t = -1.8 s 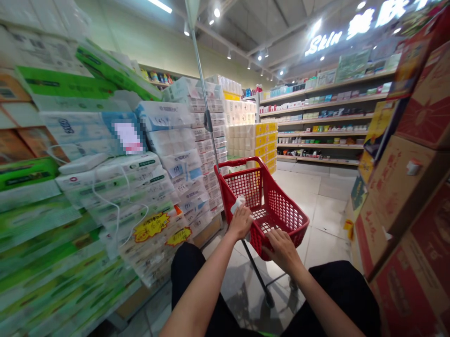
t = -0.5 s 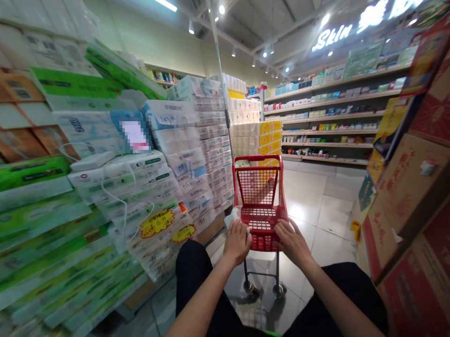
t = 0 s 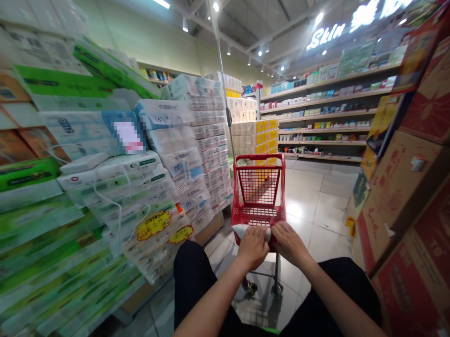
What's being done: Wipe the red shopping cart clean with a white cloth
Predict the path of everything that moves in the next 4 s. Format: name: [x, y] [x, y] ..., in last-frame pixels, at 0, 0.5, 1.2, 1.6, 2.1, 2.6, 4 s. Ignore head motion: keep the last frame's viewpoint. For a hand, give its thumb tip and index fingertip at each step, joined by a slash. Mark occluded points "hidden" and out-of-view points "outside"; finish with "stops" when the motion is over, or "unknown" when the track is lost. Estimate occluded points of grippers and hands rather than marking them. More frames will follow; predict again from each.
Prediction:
white cloth: [244, 231] [231, 231] [253, 246] [273, 240] [267, 243] [274, 220] [253, 245]
left hand: [267, 242]/[268, 229] [255, 239]/[256, 229] [245, 227]/[251, 222] [247, 229]/[247, 236] [244, 230]/[245, 236] [242, 232]/[242, 239] [247, 227]/[250, 229]
right hand: [274, 238]/[271, 235] [272, 239]/[268, 231] [252, 233]/[253, 232] [279, 229]/[273, 225] [272, 238]/[265, 232] [279, 213]/[271, 209] [252, 239]/[249, 235]

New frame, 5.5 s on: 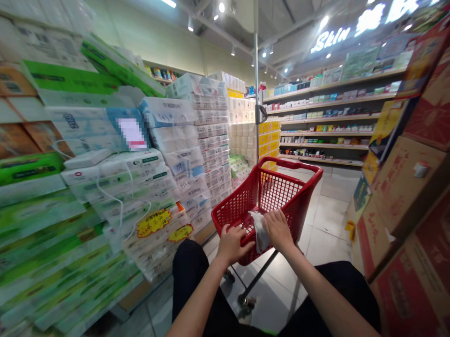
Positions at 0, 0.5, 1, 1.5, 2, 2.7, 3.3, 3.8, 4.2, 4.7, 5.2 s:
white cloth: [260, 230] [281, 217] [261, 230] [253, 232] [277, 224] [252, 242] [271, 240] [260, 238] [262, 239] [268, 245] [245, 233]
left hand: [254, 242]/[246, 240] [249, 236]/[242, 237] [249, 233]/[242, 227] [250, 233]/[246, 222] [256, 244]/[254, 229] [252, 241]/[251, 228] [249, 234]/[246, 226] [251, 236]/[249, 228] [257, 240]/[256, 228] [255, 228]/[262, 221] [266, 241]/[269, 237]
right hand: [264, 221]/[262, 220] [283, 210]/[278, 205] [266, 223]/[259, 215] [259, 227]/[255, 220] [279, 216]/[275, 208] [255, 238]/[253, 235] [274, 237]/[272, 234] [267, 235]/[265, 231] [269, 240]/[265, 227] [285, 227]/[279, 222] [283, 229]/[281, 233]

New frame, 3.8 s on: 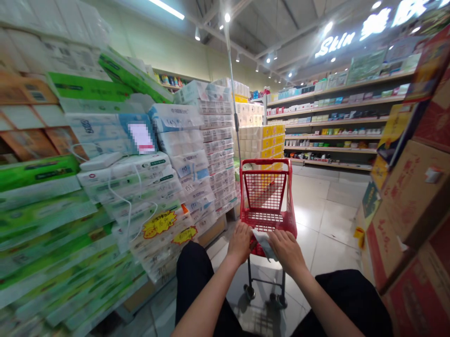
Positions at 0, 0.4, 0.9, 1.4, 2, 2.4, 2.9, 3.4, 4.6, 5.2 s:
white cloth: [264, 242] [267, 243] [273, 249] [250, 237] [251, 230] [257, 238] [262, 237] [249, 222] [262, 227] [252, 217]
left hand: [255, 240]/[253, 232] [261, 244]/[260, 232] [259, 232]/[266, 225] [271, 245]/[273, 242] [269, 245]/[271, 244] [263, 245]/[267, 241] [274, 251]/[277, 248] [255, 221]/[259, 220] [276, 239]/[277, 233] [272, 231]/[273, 226]
right hand: [272, 240]/[269, 235] [274, 244]/[270, 231] [290, 231]/[284, 226] [288, 233]/[286, 237] [276, 236]/[274, 238] [284, 243]/[282, 245] [286, 240]/[284, 242] [283, 240]/[281, 242] [281, 240]/[280, 243] [280, 241]/[286, 246]

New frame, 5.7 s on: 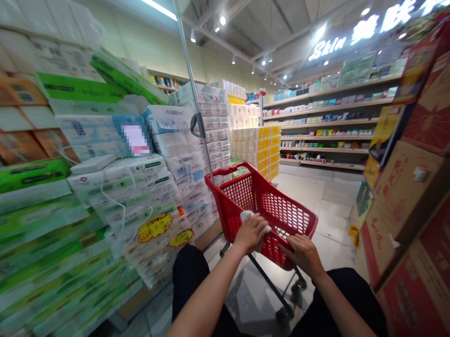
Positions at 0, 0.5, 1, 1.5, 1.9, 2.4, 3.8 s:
white cloth: [248, 218] [259, 229] [239, 212] [258, 230] [235, 210] [256, 230] [240, 215]
left hand: [266, 232]/[269, 225] [287, 246]/[285, 236] [257, 224]/[258, 217] [288, 252]/[286, 241] [252, 221]/[254, 217] [285, 254]/[283, 242] [259, 223]/[258, 224]
right hand: [283, 244]/[290, 249] [288, 245]/[290, 249] [286, 245]/[293, 249] [284, 246]/[284, 248] [279, 246]/[286, 252] [282, 247]/[281, 250] [271, 249]/[283, 247]

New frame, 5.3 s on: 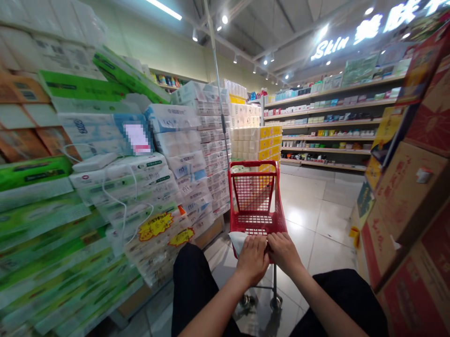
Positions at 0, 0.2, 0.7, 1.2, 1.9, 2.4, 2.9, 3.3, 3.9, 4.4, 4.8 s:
red shopping cart: [257, 210] [255, 210] [254, 209] [256, 207] [256, 209] [256, 211] [253, 213] [254, 209] [260, 211] [269, 211] [271, 210]
white cloth: [238, 242] [231, 236] [231, 241] [250, 243] [271, 244] [273, 258] [270, 235] [261, 231] [271, 228] [264, 241] [260, 239]
left hand: [267, 254]/[268, 238] [249, 246]/[256, 236] [256, 251]/[259, 237] [250, 241]/[251, 227] [262, 245]/[258, 244] [254, 250]/[252, 252] [241, 241]/[240, 247] [266, 244]/[265, 245] [263, 252]/[258, 255] [253, 248]/[248, 250] [250, 236]/[246, 247]
right hand: [268, 244]/[269, 245] [262, 247]/[265, 244] [266, 254]/[262, 241] [254, 246]/[251, 236] [275, 242]/[273, 243] [271, 252]/[266, 247] [273, 228]/[268, 229] [266, 228]/[264, 229] [272, 220]/[270, 222] [266, 231]/[263, 230] [263, 230]/[260, 229]

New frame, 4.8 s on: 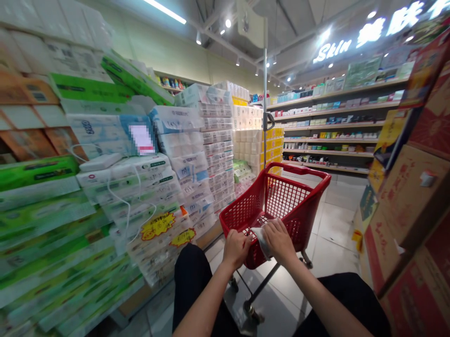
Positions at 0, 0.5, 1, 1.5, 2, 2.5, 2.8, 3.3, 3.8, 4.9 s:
white cloth: [262, 241] [281, 229] [262, 242] [258, 239] [280, 229] [261, 244] [284, 227] [261, 241] [282, 231] [279, 255]
left hand: [251, 237]/[247, 248] [254, 240]/[247, 249] [253, 241]/[245, 248] [254, 239]/[247, 248] [255, 242]/[251, 251] [260, 247]/[252, 247] [261, 248]/[252, 250] [261, 246]/[254, 245] [260, 259]/[256, 246] [253, 252]/[251, 240]
right hand: [264, 232]/[261, 230] [281, 219]/[278, 218] [266, 233]/[261, 229] [262, 237]/[256, 231] [281, 223]/[275, 217] [266, 242]/[259, 234] [285, 221]/[280, 216] [264, 245]/[257, 234] [283, 222]/[277, 217] [279, 253]/[275, 244]

